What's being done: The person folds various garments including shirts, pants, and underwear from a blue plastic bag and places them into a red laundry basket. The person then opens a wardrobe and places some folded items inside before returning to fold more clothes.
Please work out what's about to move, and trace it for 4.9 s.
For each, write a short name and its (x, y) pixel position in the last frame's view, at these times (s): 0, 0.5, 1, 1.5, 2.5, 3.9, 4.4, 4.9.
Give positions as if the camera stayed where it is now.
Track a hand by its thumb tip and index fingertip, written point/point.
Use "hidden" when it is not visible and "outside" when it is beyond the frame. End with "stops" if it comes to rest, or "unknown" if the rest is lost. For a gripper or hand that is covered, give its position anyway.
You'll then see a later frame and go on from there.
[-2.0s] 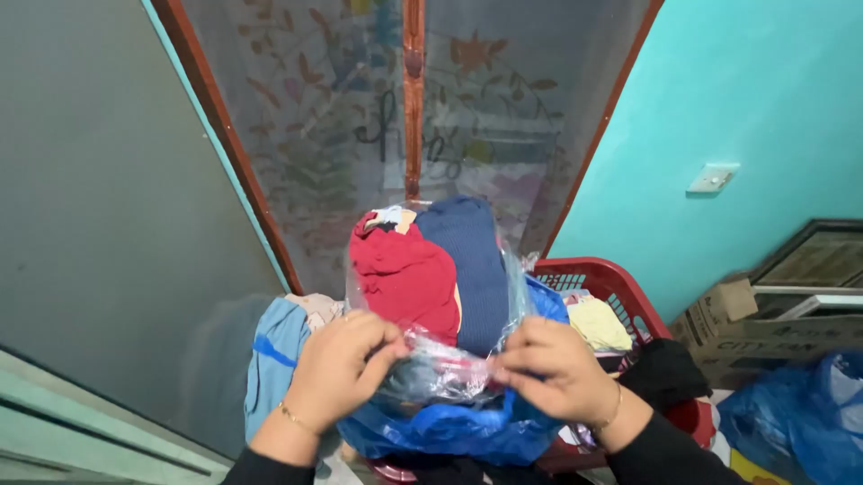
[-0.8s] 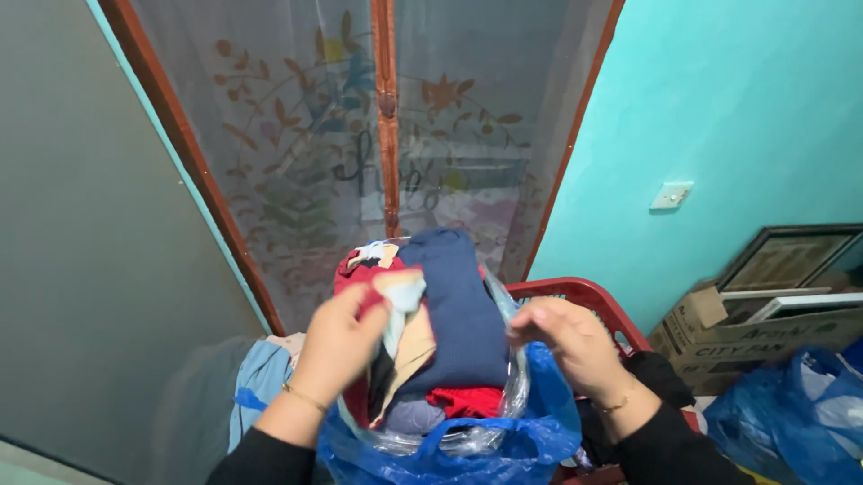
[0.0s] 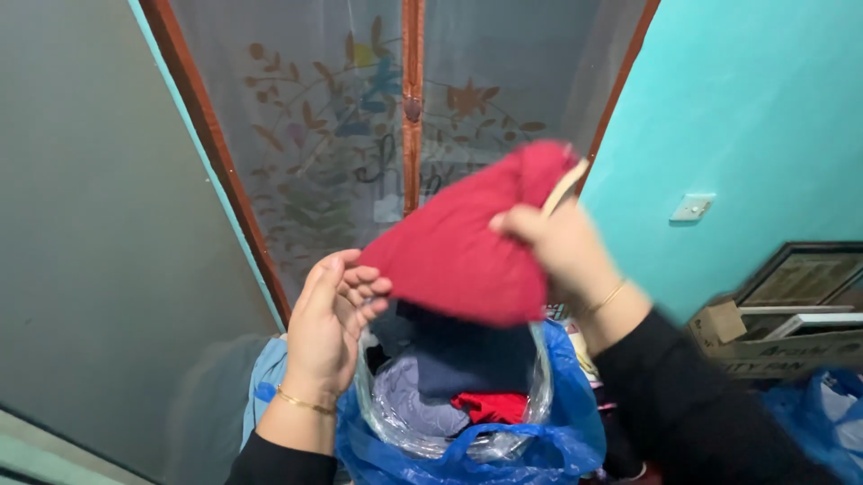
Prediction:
dark red underwear: (472, 242) (465, 230) (370, 302) (379, 302) hidden hidden hidden hidden
beige underwear: (566, 186) (460, 249) (497, 270) (502, 268) (441, 310) stops
light blue underwear: (414, 309) (429, 286) (430, 295) (449, 283) (410, 342) stops
lilac underwear with purple bows: hidden hidden (464, 276) (474, 255) hidden hidden hidden hidden
black underwear: hidden hidden (489, 338) (467, 334) (410, 325) stops
pale pink dotted underwear: hidden hidden hidden hidden (480, 270) (384, 280) (446, 271) (523, 253)
left hand: (329, 261)/(360, 252) (350, 260)/(425, 248) (399, 311)/(400, 279) (411, 344)/(412, 272) (410, 346)/(413, 303) (319, 283)/(327, 288) (411, 267)/(399, 235) (438, 221)/(457, 240)
right hand: (504, 220)/(493, 212) (469, 374)/(426, 335) (555, 295)/(546, 287) (448, 355)/(444, 326) (430, 320)/(442, 312) (447, 253)/(436, 245) (446, 318)/(438, 248) (504, 278)/(475, 258)

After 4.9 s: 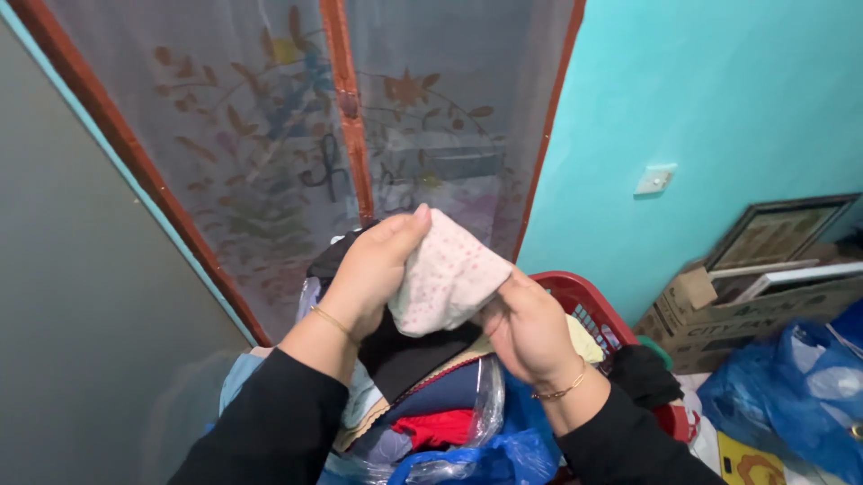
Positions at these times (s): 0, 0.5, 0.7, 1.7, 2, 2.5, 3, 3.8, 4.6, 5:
black underwear: (398, 337) (398, 337) (398, 337) (398, 337) (357, 253) (367, 224) (400, 278) (381, 257) (482, 235) (661, 317)
pale pink dotted underwear: (445, 273) (482, 284) (537, 281) (519, 316) (561, 328) stops
left hand: (423, 217)/(444, 236) (493, 259)/(478, 240) (541, 294)/(534, 263) (401, 314)/(367, 255) (379, 330)/(383, 275) (287, 257)/(300, 232) (336, 285)/(328, 262) (386, 199)/(405, 197) (467, 212)/(463, 148) (627, 319)/(618, 271)
right hand: (494, 274)/(465, 253) (504, 301)/(485, 265) (574, 278)/(553, 254) (530, 284)/(525, 271) (462, 295)/(440, 258) (520, 207)/(507, 186) (463, 227)/(462, 186) (487, 245)/(498, 200) (517, 252)/(526, 233) (662, 293)/(661, 268)

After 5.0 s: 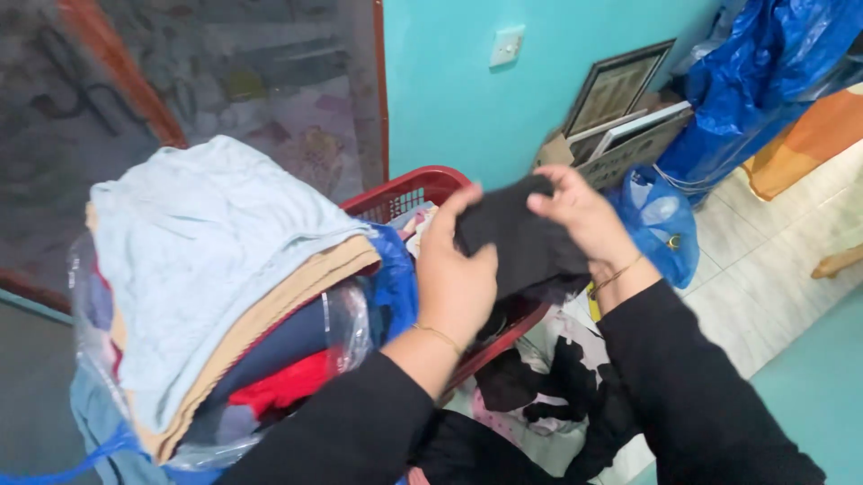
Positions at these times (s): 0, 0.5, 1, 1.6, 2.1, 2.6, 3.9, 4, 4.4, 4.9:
light blue underwear: (209, 256) (209, 256) (209, 256) (209, 256) (179, 259) (35, 162) (84, 257) (40, 231) outside (159, 277)
black underwear: (519, 242) (481, 314) (468, 311) (455, 340) stops
left hand: (490, 246)/(475, 191) (458, 336)/(452, 314) (464, 332)/(449, 310) (427, 221)/(424, 189) (80, 428)/(101, 385) outside outside outside outside (65, 384)/(46, 371)
right hand: (532, 202)/(531, 172) (479, 303)/(483, 282) (478, 326)/(467, 303) (387, 220)/(373, 219) (306, 227)/(293, 221) (260, 94)/(220, 62) (142, 167)/(150, 180) (100, 169)/(119, 217) outside (198, 315)/(195, 277)

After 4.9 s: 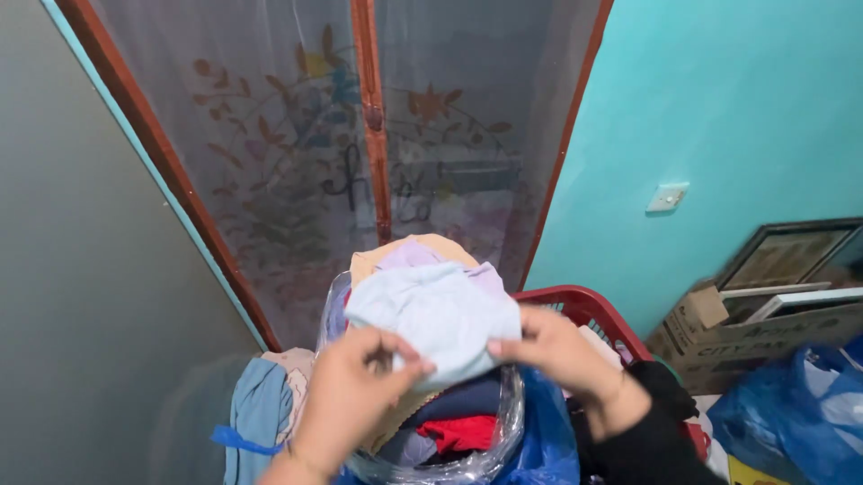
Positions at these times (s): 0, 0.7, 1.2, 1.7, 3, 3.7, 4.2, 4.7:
light blue underwear: (434, 321) (440, 346) (474, 331) (471, 282) (640, 316) (627, 460) (617, 435) (601, 456)
lilac underwear with purple bows: (425, 259) (425, 259) (425, 259) (425, 259) (425, 259) (425, 259) (425, 259) (522, 305)
left hand: (427, 370)/(411, 360) (415, 437)/(422, 396) (444, 242)/(445, 216) (405, 334)/(419, 299) (638, 279)/(613, 244) (597, 467)/(587, 444) (614, 437)/(598, 428) (491, 351)/(495, 311)
right hand: (492, 346)/(478, 322) (513, 414)/(490, 370) (551, 222)/(527, 174) (564, 327)/(537, 301) (664, 268)/(605, 264) (632, 435)/(627, 416) (630, 465)/(613, 429) (537, 327)/(518, 303)

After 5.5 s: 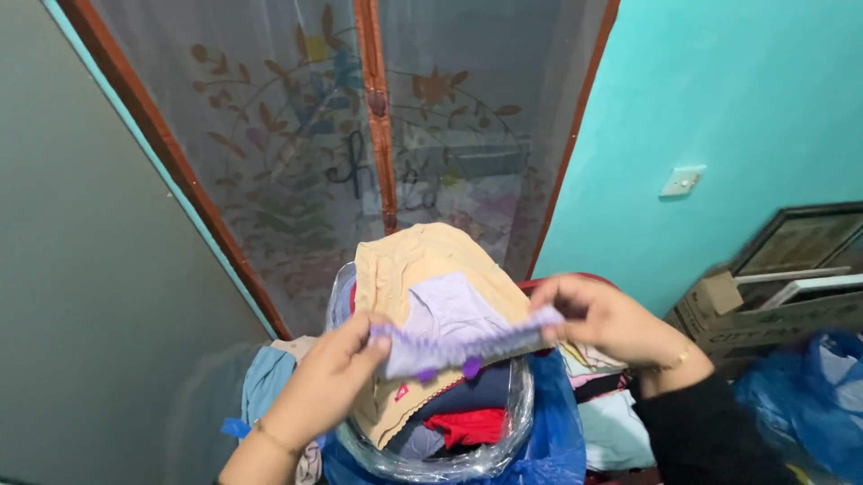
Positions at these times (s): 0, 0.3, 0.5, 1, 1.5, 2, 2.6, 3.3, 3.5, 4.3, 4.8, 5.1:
beige underwear: (425, 290) (425, 290) (425, 290) (425, 290) (425, 290) (425, 290) (425, 290) (425, 290) (425, 290) (443, 321) (456, 314) (428, 308)
lilac underwear with purple bows: (458, 330) (430, 319) (428, 322) (414, 315) (401, 285) (449, 284) (610, 274) (575, 324) (555, 332) (565, 344) (583, 364) (583, 364)
left hand: (387, 344)/(391, 343) (369, 289)/(361, 288) (398, 286)/(381, 267) (411, 312)/(387, 294) (387, 252)/(356, 180) (451, 280)/(400, 188) (590, 276)/(568, 249) (577, 349)/(557, 334) (568, 353)/(544, 346) (453, 416)/(432, 369) (388, 390)/(392, 382) (338, 332)/(345, 312)
right hand: (544, 333)/(535, 316) (483, 274)/(486, 258) (476, 279)/(484, 260) (465, 297)/(467, 280) (428, 261)/(444, 190) (474, 271)/(485, 195) (624, 249)/(613, 241) (587, 317)/(579, 310) (569, 336)/(555, 330) (532, 346)/(524, 335) (564, 289)/(569, 295) (544, 328)/(539, 301)

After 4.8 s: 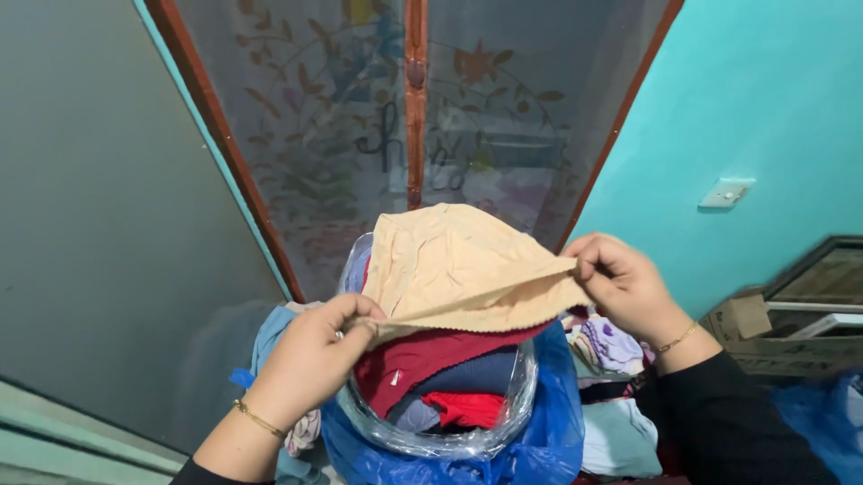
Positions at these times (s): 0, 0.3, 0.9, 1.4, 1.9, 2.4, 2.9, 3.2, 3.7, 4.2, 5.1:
beige underwear: (458, 272) (426, 260) (405, 230) (424, 112) (444, 283) (424, 289) (404, 239) (465, 240) (478, 144) (459, 279) (442, 253)
left hand: (376, 334)/(382, 327) (332, 263)/(343, 245) (270, 201)/(283, 187) (213, 80)/(222, 63) (320, 229)/(332, 224) (421, 234)/(413, 223) (417, 186)/(413, 177) (438, 184)/(438, 63) (430, 190)/(430, 134) (398, 347)/(419, 312) (429, 239)/(399, 244)
right hand: (580, 270)/(583, 276) (548, 305)/(549, 277) (570, 224)/(575, 219) (617, 97)/(639, 35) (601, 239)/(582, 237) (561, 282)/(569, 268) (550, 282)/(516, 296) (563, 182)/(489, 187) (545, 180)/(528, 152) (515, 363)/(512, 335) (475, 232)/(467, 205)

